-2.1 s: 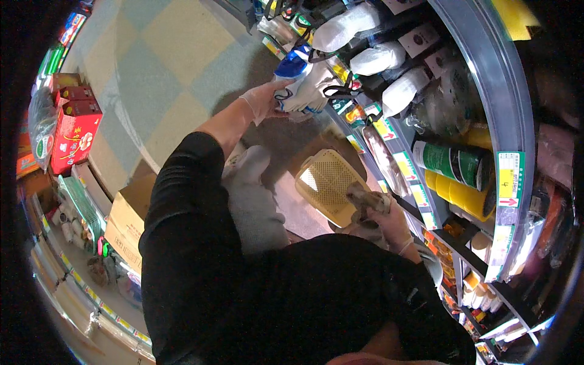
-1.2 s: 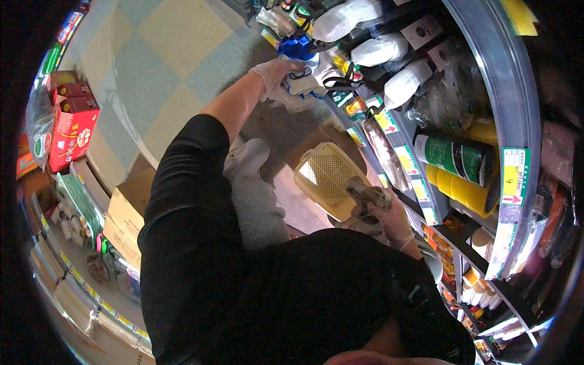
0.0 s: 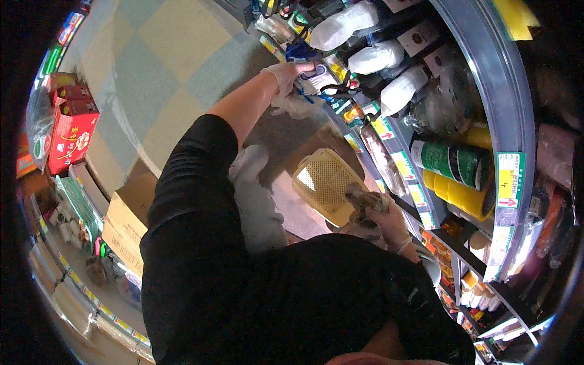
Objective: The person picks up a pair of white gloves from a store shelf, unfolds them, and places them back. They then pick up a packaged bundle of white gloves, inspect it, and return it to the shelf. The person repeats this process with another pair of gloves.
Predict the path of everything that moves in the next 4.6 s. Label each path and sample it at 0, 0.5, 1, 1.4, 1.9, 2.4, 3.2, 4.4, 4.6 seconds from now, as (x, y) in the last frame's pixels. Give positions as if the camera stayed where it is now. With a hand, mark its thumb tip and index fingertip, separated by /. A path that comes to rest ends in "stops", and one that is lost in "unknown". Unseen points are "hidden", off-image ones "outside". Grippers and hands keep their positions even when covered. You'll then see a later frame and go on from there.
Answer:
blue-coated work gloves: (301, 51) (299, 49) (276, 65) (261, 69) (192, 88) (95, 174) (359, 283) (413, 288) (418, 287)
stack of white knit gloves: (315, 78) (315, 78) (289, 97) (277, 99) (233, 99) (161, 160) (409, 288) (465, 271) (468, 262)
gray-brown cleaning rag: (364, 201) (365, 200) (365, 203) (364, 204) (362, 201) (373, 225) (392, 259) (387, 304) (385, 288)
left hand: (321, 65)/(316, 75) (315, 83)/(315, 78) (282, 81)/(280, 83) (262, 86)/(265, 83) (197, 122)/(206, 119) (138, 211)/(164, 182) (369, 314)/(379, 284) (390, 321)/(414, 293) (388, 311)/(422, 308)
right hand: (365, 210)/(369, 198) (367, 211)/(370, 197) (365, 212)/(368, 196) (365, 213)/(366, 196) (361, 209)/(369, 191) (389, 217)/(384, 207) (418, 243)/(401, 238) (409, 291)/(408, 271) (412, 276)/(411, 248)

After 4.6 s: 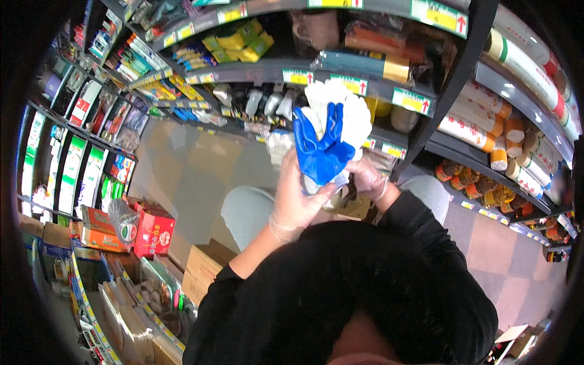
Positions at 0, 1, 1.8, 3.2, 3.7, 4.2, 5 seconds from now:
blue-coated work gloves: (322, 151) (250, 125) (250, 63) (274, 63) stops
stack of white knit gloves: (345, 114) (327, 145) (315, 148) (305, 148) (323, 157) (333, 144) (312, 147)
gray-brown cleaning rag: (349, 192) (351, 190) (345, 191) (346, 174) (349, 190) stops
left hand: (330, 185)/(310, 147) (243, 143)/(250, 137) (239, 67)/(239, 64) (282, 158)/(299, 148) (313, 168)/(286, 133) (335, 187)/(310, 153) (272, 149)/(280, 144)
right hand: (339, 159)/(327, 149) (336, 161)/(327, 149) (326, 164)/(315, 152) (344, 147)/(331, 152) (341, 159)/(323, 148) (338, 160)/(327, 144) (339, 160)/(327, 149)

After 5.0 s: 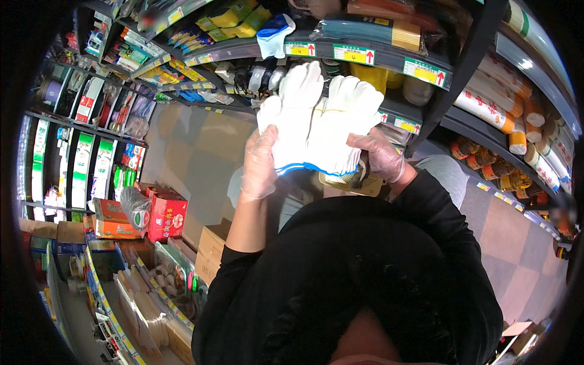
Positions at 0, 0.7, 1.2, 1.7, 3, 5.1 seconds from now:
stack of white knit gloves: (318, 123) (307, 122) (331, 128) (330, 133) (323, 155) (339, 172)
plastic bag of white gloves: (263, 123) (263, 123) (263, 123) (263, 123) (263, 123) (249, 82)
gray-brown cleaning rag: (360, 171) (362, 170) (362, 172) (362, 172) (375, 141) (353, 145)
left hand: (273, 126)/(284, 121) (259, 122)/(286, 112) (307, 132)/(303, 121) (313, 154)/(324, 149) (319, 151)/(322, 157) (299, 118)/(298, 115)
right hand: (346, 137)/(335, 124) (346, 148)/(331, 126) (349, 149)/(334, 126) (351, 156)/(335, 131) (364, 135)/(360, 126) (352, 150)/(347, 139)

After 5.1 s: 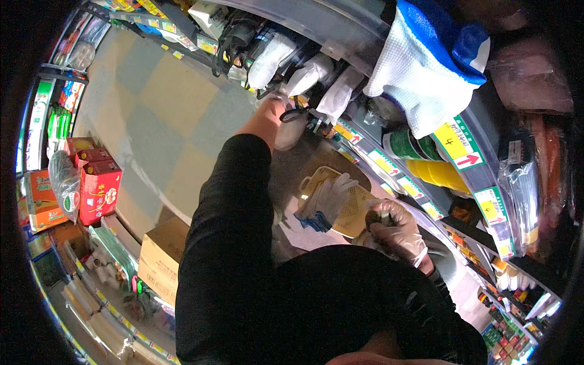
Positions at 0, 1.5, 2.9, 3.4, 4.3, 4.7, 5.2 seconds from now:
plastic bag of white gloves: (288, 126) outside hidden hidden hidden outside outside
gray-brown cleaning rag: (377, 225) (369, 238) (338, 362) outside (466, 347) outside outside
left hand: (293, 111)/(290, 102) (142, 227)/(168, 185) (314, 312)/(294, 264) (312, 343)/(273, 313) (310, 353)/(256, 353) (284, 358)/(256, 320) (235, 319)/(253, 269)
right hand: (372, 230)/(372, 213) (373, 228)/(369, 220) (329, 357)/outside outside (477, 349)/(488, 343) (395, 355)/(400, 364) outside

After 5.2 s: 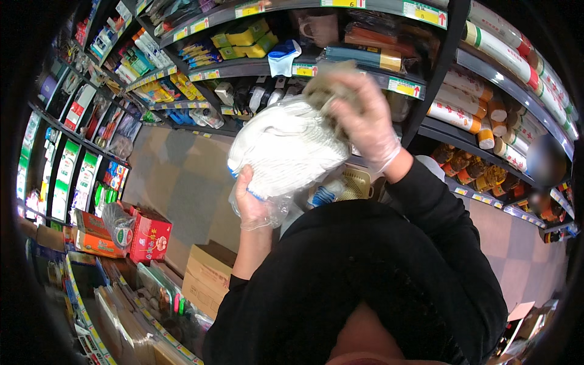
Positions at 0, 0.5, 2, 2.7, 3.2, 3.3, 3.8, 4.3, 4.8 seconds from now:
plastic bag of white gloves: (287, 151) (284, 149) (283, 126) (278, 119) (284, 119) (282, 122) (305, 138) (325, 123) (329, 124)
gray-brown cleaning rag: (328, 87) (357, 107) (348, 125) (340, 126) (332, 138) (344, 147) (354, 179) (362, 190) (361, 186)
left hand: (243, 168)/(256, 152) (242, 167)/(258, 150) (245, 147)/(261, 131) (242, 147)/(268, 128) (244, 147)/(266, 128) (242, 151)/(256, 132) (300, 175)/(304, 154) (306, 163)/(328, 155) (282, 159)/(274, 141)
right hand: (335, 104)/(331, 80) (355, 115)/(349, 97) (343, 128)/(340, 110) (340, 136)/(331, 128) (333, 150)/(322, 145) (341, 141)/(332, 135) (360, 110)/(321, 116) (385, 115)/(339, 107) (392, 112)/(354, 103)

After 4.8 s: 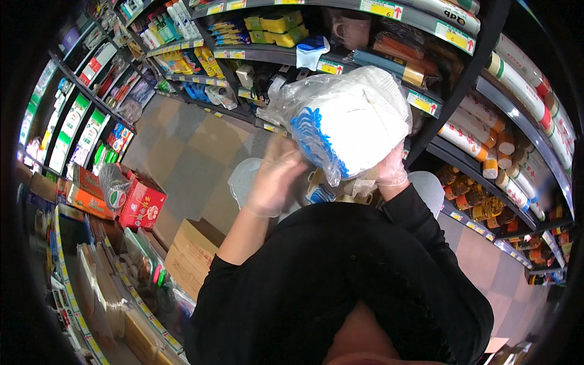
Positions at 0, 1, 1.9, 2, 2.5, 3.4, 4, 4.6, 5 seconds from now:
plastic bag of white gloves: (342, 123) (322, 137) (308, 137) (308, 140) (318, 146) (304, 142) (286, 127) (301, 122) (330, 119)
gray-brown cleaning rag: (362, 188) (391, 114) (299, 102) (300, 110) (335, 89) (359, 112) (375, 113) (349, 161) (354, 171)
left hand: (293, 145)/(287, 129) (304, 155)/(304, 141) (311, 173)/(280, 138) (307, 176)/(273, 140) (314, 176)/(295, 143) (255, 154)/(266, 135) (233, 146)/(255, 132) (251, 137)/(272, 128) (304, 152)/(300, 130)
right hand: (405, 122)/(370, 107) (383, 123)/(387, 98) (315, 129)/(292, 105) (310, 137)/(289, 114) (347, 121)/(327, 94) (365, 120)/(351, 96) (382, 116)/(378, 87) (349, 141)/(339, 126) (378, 133)/(346, 120)

